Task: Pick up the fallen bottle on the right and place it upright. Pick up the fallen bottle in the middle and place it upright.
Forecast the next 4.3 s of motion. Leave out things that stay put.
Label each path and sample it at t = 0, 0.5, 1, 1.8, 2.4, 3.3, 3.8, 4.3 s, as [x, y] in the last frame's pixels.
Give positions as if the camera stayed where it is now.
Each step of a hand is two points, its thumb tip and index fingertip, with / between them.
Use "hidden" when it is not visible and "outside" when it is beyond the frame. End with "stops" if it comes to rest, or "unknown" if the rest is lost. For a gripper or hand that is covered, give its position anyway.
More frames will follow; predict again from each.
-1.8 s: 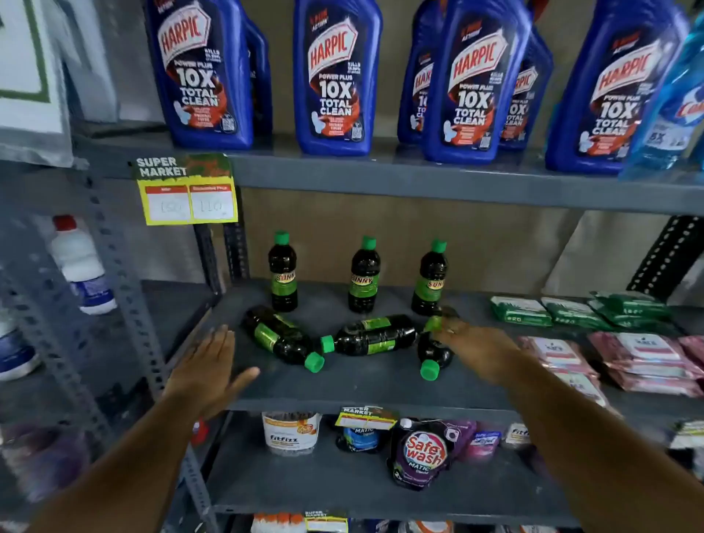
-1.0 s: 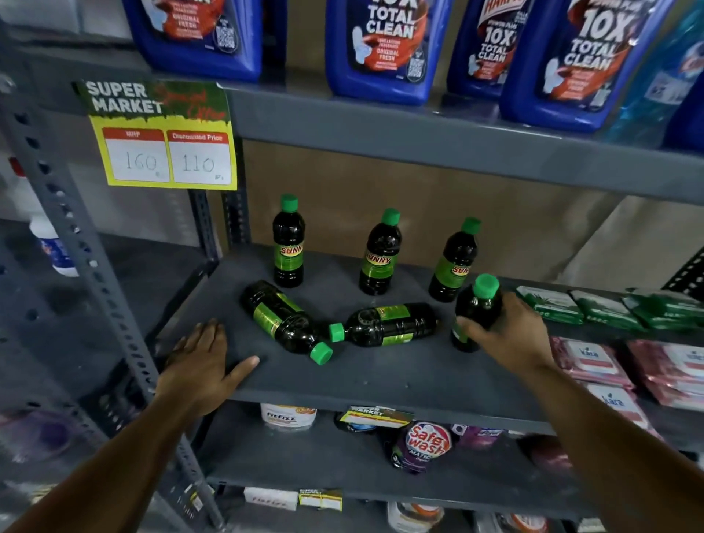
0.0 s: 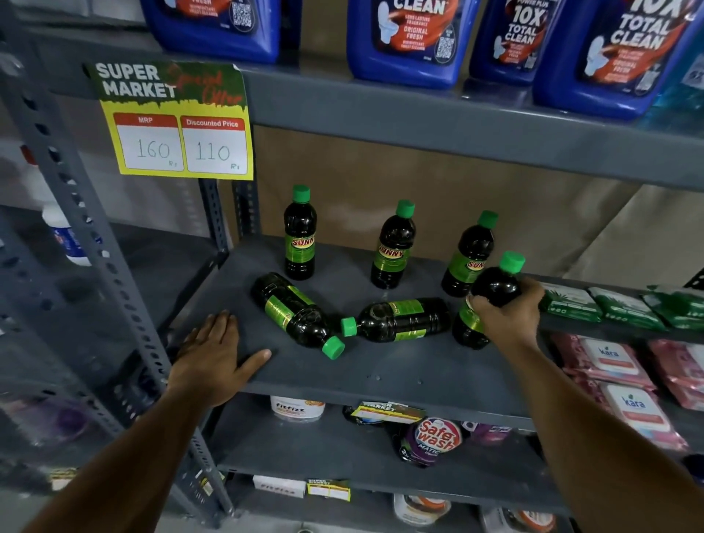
dark Sunny bottle with green cap: [399, 320] [399, 320] [399, 320] [399, 320] [386, 291] [405, 287] stops
right hand: [472, 297]/[514, 282] [483, 289]/[501, 276] [458, 327]/[489, 311] [447, 321]/[497, 292] [390, 310]/[398, 269] [382, 315]/[419, 290] [381, 321]/[409, 299] [341, 345]/[366, 302]

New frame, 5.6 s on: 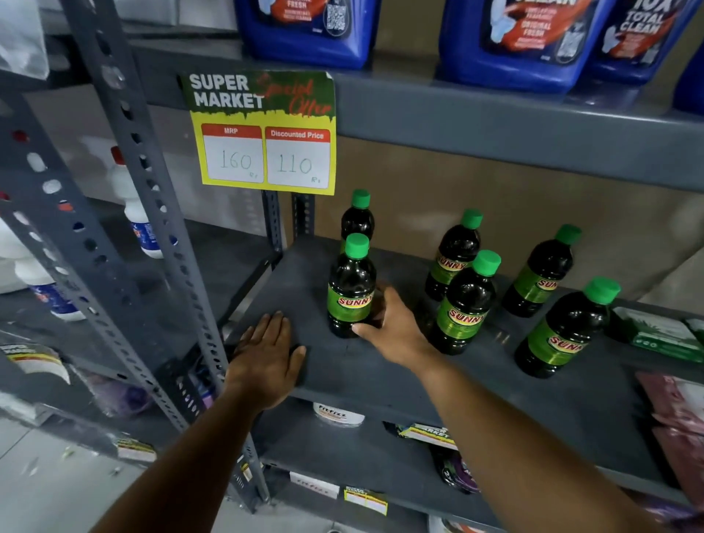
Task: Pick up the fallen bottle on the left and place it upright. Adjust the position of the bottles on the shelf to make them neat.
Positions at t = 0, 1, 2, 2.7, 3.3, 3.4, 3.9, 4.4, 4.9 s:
dark Sunny bottle with green cap: [565, 330] [565, 330] [565, 330] [565, 330] [565, 330] [565, 330] [566, 327] [577, 365] [584, 381]
dark Sunny bottle with green cap: [465, 304] [465, 304] [465, 304] [463, 317] [459, 350] stops
dark Sunny bottle with green cap: [351, 289] [344, 305] [339, 331] stops
right hand: [354, 328]/[371, 286] [335, 345]/[348, 319] [395, 350]/[415, 350] [426, 351]/[464, 334] [454, 373]/[494, 346] [516, 360]/[526, 357] [515, 351]/[554, 342] [521, 392]/[562, 386] [526, 404]/[581, 383]

